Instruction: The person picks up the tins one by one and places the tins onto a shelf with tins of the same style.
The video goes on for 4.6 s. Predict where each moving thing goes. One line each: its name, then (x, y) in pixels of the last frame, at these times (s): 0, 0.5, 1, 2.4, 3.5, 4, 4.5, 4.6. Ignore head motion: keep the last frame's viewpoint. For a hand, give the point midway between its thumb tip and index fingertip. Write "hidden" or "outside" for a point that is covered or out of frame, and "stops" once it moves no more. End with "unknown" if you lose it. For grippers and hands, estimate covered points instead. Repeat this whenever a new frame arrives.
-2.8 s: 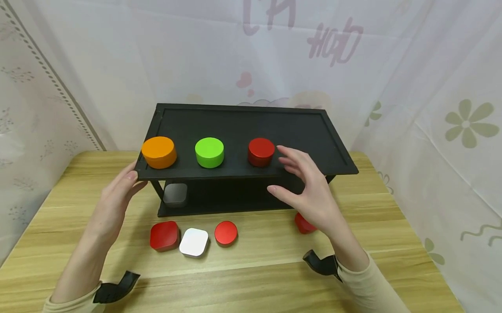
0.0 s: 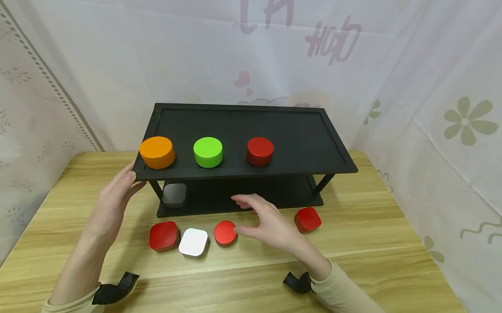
round red tin: (225, 233) (225, 233) (225, 233) (226, 232) (235, 222) (242, 218) (250, 214) (251, 213)
right hand: (226, 216) (219, 221) (214, 228) (216, 234) (225, 225) (232, 221) (239, 218) (241, 217)

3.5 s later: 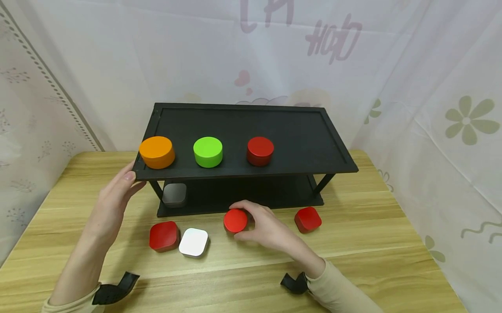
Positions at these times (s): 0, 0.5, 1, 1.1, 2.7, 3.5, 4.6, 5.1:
round red tin: (235, 222) (242, 218) (250, 214) (251, 213) (282, 190) (306, 168) (315, 152) (313, 150)
right hand: (225, 225) (232, 221) (239, 218) (241, 217) (272, 190) (297, 169) (305, 149) (304, 148)

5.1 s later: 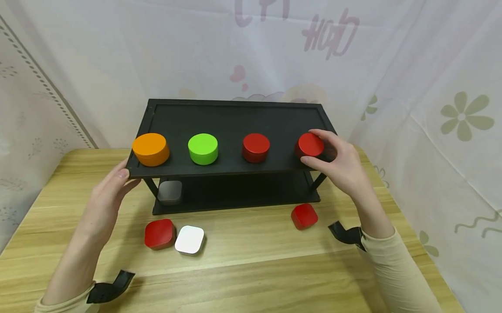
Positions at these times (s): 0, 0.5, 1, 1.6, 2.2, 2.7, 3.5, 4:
right hand: (300, 145) (299, 144) (299, 144) (298, 145) (300, 144) (304, 146) (316, 161) (314, 180)

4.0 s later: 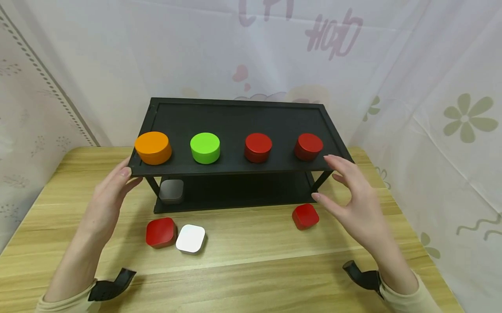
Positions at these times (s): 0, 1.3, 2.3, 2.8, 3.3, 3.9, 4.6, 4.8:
right hand: (315, 180) (273, 199) (237, 207) (218, 215) (200, 225) (187, 233) (183, 241) (183, 241)

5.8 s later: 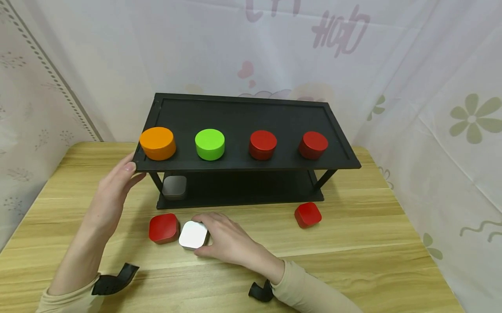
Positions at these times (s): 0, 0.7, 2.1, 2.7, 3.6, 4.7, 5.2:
white square tin: (194, 236) (196, 235) (205, 217) (209, 211) (214, 197) (213, 189) (212, 188)
right hand: (187, 238) (189, 236) (200, 219) (203, 212) (208, 199) (207, 190) (207, 188)

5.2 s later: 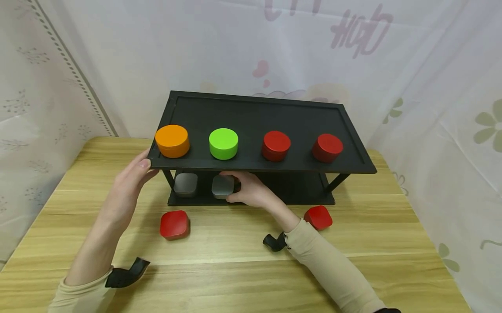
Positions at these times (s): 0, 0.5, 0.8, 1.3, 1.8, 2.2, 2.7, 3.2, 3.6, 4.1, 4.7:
right hand: (217, 187) (216, 187) (216, 185) (215, 185) (215, 185) (216, 187) (218, 186) (224, 186) (224, 188) (219, 189) (209, 194)

